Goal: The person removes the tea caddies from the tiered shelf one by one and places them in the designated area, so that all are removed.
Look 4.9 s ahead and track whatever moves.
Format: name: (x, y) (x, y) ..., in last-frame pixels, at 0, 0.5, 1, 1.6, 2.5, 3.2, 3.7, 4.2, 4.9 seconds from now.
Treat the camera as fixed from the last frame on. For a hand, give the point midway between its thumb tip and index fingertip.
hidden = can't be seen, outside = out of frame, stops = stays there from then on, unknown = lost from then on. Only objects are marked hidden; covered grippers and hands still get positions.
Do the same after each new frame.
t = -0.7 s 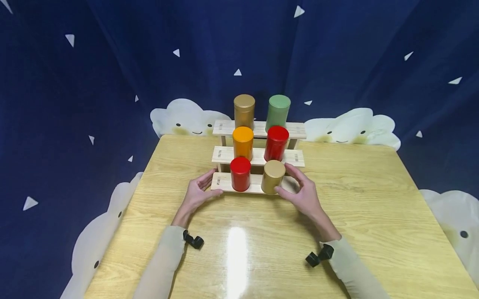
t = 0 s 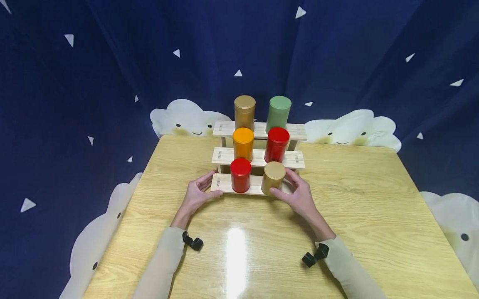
gold tea caddy: (272, 179) (273, 179) (273, 178) (272, 178) (275, 180) (282, 179) (290, 177) (300, 177) (316, 174)
right hand: (277, 179) (276, 179) (276, 179) (274, 180) (276, 180) (282, 180) (292, 177) (301, 177) (316, 175)

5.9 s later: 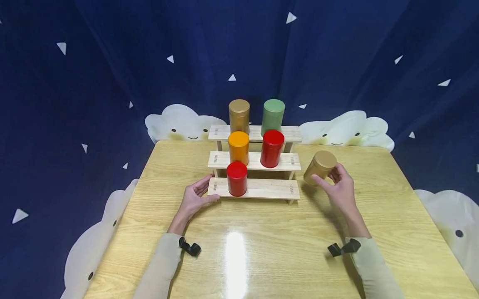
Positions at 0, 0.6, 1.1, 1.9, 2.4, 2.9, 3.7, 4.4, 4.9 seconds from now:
gold tea caddy: (320, 168) (321, 161) (319, 158) stops
right hand: (320, 169) (320, 162) (321, 158) (318, 159) (318, 160) (318, 159) (321, 159) (326, 167) (320, 169)

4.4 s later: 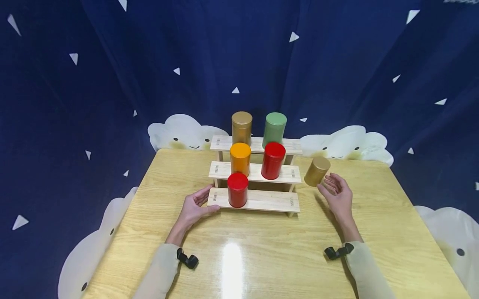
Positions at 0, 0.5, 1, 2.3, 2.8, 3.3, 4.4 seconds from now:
right hand: (326, 179) (320, 181) (308, 182) (282, 189) (266, 192) (254, 193) (242, 190)

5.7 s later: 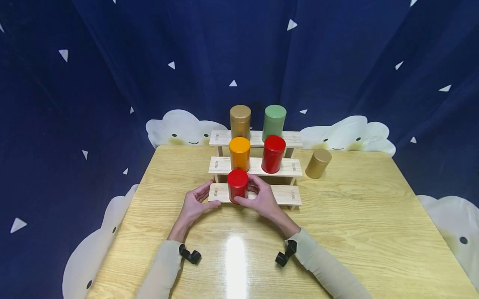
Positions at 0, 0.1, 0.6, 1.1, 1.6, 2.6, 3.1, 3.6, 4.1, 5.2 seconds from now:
red tea caddy: (238, 186) (238, 187) (240, 189) (248, 191) (259, 191) (278, 191) (284, 191) (293, 189) (300, 190) (329, 180)
right hand: (240, 187) (240, 187) (243, 188) (250, 190) (260, 191) (280, 190) (286, 190) (295, 189) (303, 190) (331, 180)

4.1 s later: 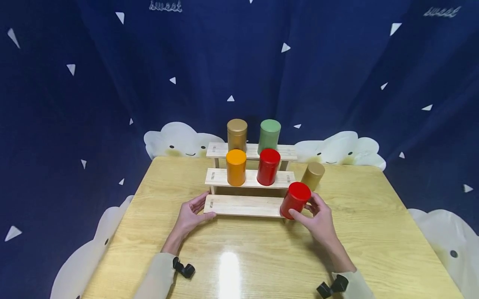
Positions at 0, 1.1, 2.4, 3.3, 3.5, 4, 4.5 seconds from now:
red tea caddy: (295, 201) (323, 190) (334, 183) stops
right hand: (297, 200) (324, 191) (337, 182) (337, 179) (336, 180) (338, 180) (340, 184)

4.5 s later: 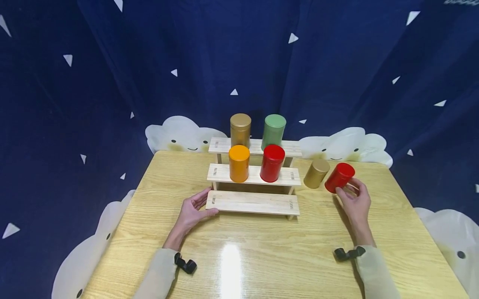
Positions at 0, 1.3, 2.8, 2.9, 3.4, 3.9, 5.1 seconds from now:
right hand: (345, 182) (318, 180) (284, 168) (283, 166) (278, 164) stops

